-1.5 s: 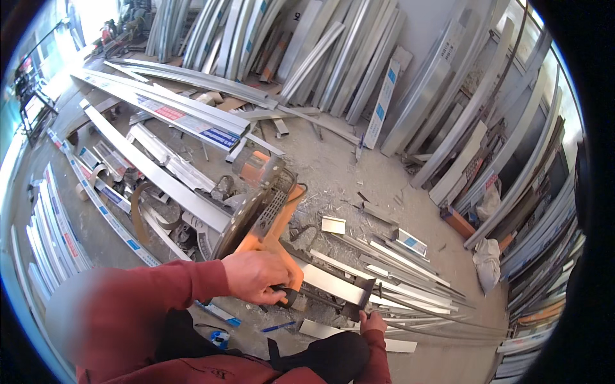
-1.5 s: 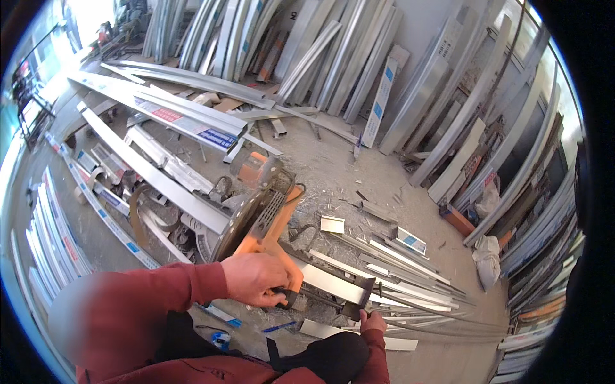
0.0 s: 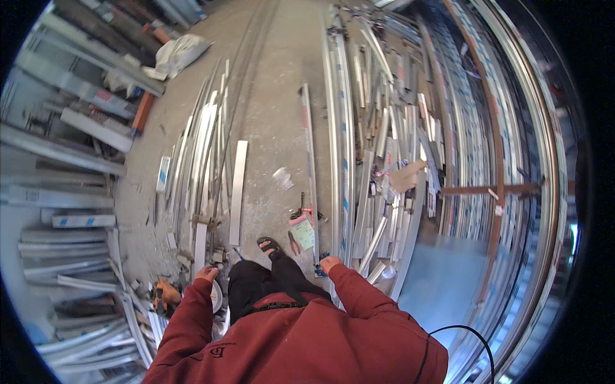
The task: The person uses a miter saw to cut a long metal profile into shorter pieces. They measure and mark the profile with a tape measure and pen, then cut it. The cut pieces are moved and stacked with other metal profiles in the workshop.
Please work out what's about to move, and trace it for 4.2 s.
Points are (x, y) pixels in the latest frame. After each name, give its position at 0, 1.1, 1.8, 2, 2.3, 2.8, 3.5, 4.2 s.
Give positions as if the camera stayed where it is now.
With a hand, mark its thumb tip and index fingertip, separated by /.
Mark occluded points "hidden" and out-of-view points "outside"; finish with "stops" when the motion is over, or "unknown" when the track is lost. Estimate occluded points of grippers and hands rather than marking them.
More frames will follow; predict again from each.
left hand: (216, 269)/(211, 266) (222, 148)/(219, 156) (215, 70)/(212, 77) (239, 43)/(236, 49) (244, 33)/(240, 39) (244, 13)/(241, 16) outside outside
right hand: (320, 261)/(321, 266) (340, 216)/(338, 220) (328, 98)/(329, 104) (330, 105)/(331, 110) (338, 70)/(339, 76) (338, 17)/(339, 24) outside/(334, 2) outside

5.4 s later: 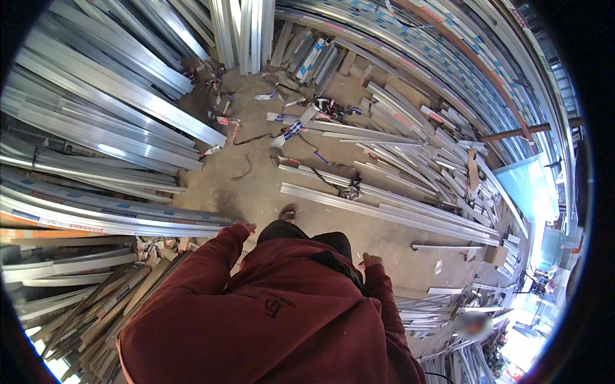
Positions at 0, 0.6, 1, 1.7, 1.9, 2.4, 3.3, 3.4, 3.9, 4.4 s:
left hand: (256, 228)/(251, 233) (280, 221)/(274, 229) (312, 218)/(303, 222) (331, 206)/(322, 209) (327, 204)/(318, 208) (326, 201)/(319, 204) (342, 189)/(335, 190) (368, 178)/(360, 184) (548, 197)/(531, 250) unknown
right hand: (364, 253)/(360, 263) (376, 269)/(373, 276) (385, 283)/(379, 288) (379, 292)/(373, 297) (384, 285)/(376, 290) (378, 287)/(371, 292) (379, 283)/(373, 286) (379, 285)/(373, 287) (382, 285)/(368, 293) (381, 283)/(370, 292)

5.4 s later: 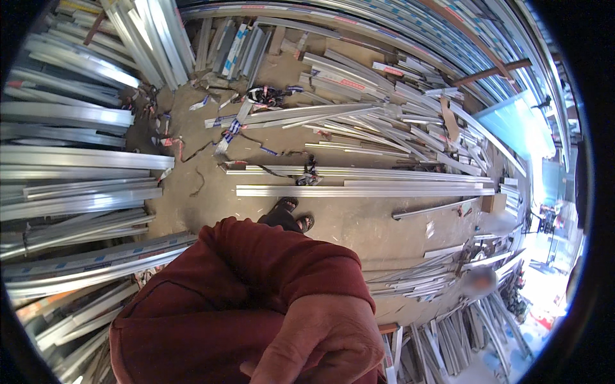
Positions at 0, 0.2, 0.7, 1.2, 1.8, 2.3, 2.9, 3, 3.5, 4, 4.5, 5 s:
left hand: (396, 360)/(420, 339) (401, 278)/(412, 258) (368, 372)/(451, 332) (424, 356)/(501, 333) (433, 321)/(507, 284) (455, 312)/(530, 290) unknown
right hand: (353, 278)/(346, 288) (357, 266)/(351, 278) (351, 271)/(345, 282) (334, 291)/(339, 286) (363, 256)/(374, 249) (329, 290)/(336, 283) (337, 278)/(331, 285) (334, 278)/(328, 285) (400, 242)/(393, 233) (415, 234)/(440, 217) (382, 295)/(380, 294) (418, 289)/(414, 289)

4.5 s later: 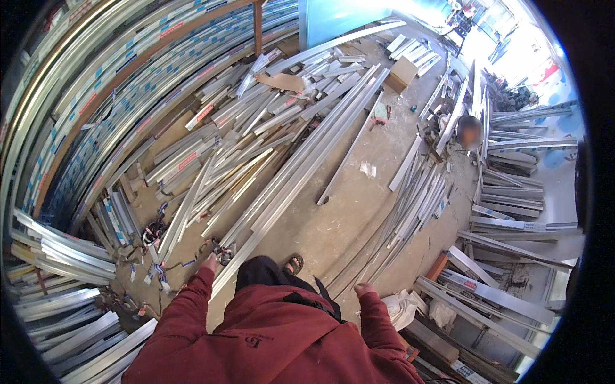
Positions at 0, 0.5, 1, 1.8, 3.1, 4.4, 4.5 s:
left hand: (219, 255)/(218, 262) (277, 184)/(275, 194) (336, 146)/(332, 156) (377, 118)/(375, 124) (412, 91)/(409, 95) (448, 74)/(445, 75) (449, 75)/(446, 76)
right hand: (354, 289)/(356, 287) (388, 247)/(387, 249) (419, 217)/(418, 224) (436, 135)/(435, 139) (450, 112)/(450, 116) (454, 90)/(452, 93) (453, 90)/(452, 93)

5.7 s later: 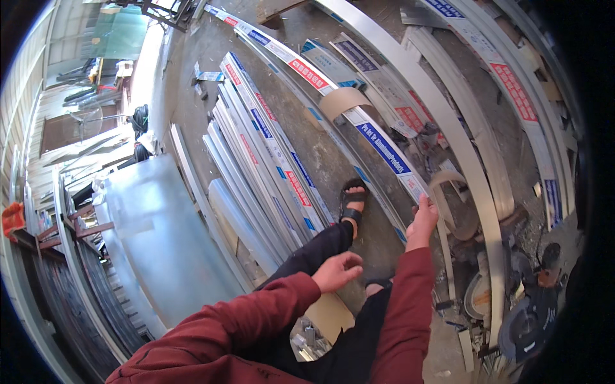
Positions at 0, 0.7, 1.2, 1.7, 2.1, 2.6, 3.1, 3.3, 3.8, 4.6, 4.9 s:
long aluminum profile with red and blue labels: (312, 77) (388, 298) (438, 271) (475, 326) (479, 339) (486, 349) (497, 377) outside hidden hidden hidden
aluminum profile with red and blue labels: (409, 374) (409, 374) (409, 374) (409, 374) (409, 374) (411, 373) outside outside outside hidden hidden
left hand: (360, 270)/(361, 262) (370, 279)/(406, 266) (427, 344)/(452, 327) (449, 382)/(469, 370) outside/(467, 378) outside/(461, 383) outside unknown
right hand: (425, 196)/(424, 197) outside outside outside outside (413, 375)/(406, 376) outside outside outside unknown

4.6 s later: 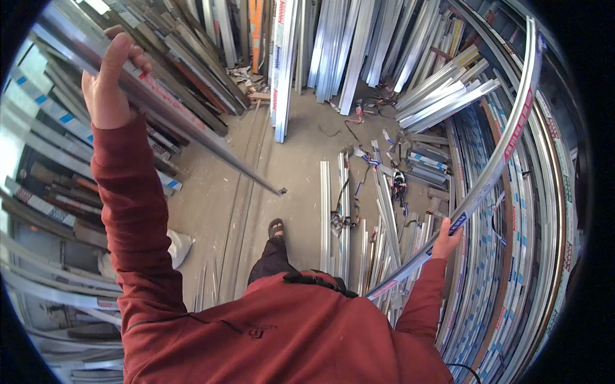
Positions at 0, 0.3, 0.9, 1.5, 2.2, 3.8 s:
long aluminum profile with red and blue labels: (149, 91) (227, 14) outside (387, 3) outside (406, 6)
aluminum profile with red and blue labels: (459, 219) (457, 188) (453, 102) (456, 76) (448, 44) (419, 22)
left hand: (121, 39)/(126, 29) outside outside outside outside (385, 47)/(383, 52)
right hand: (446, 220)/(450, 221) (445, 184)/(451, 191) (441, 97)/(452, 105) (446, 70)/(456, 77) (437, 42)/(445, 46) (414, 17)/(418, 20)

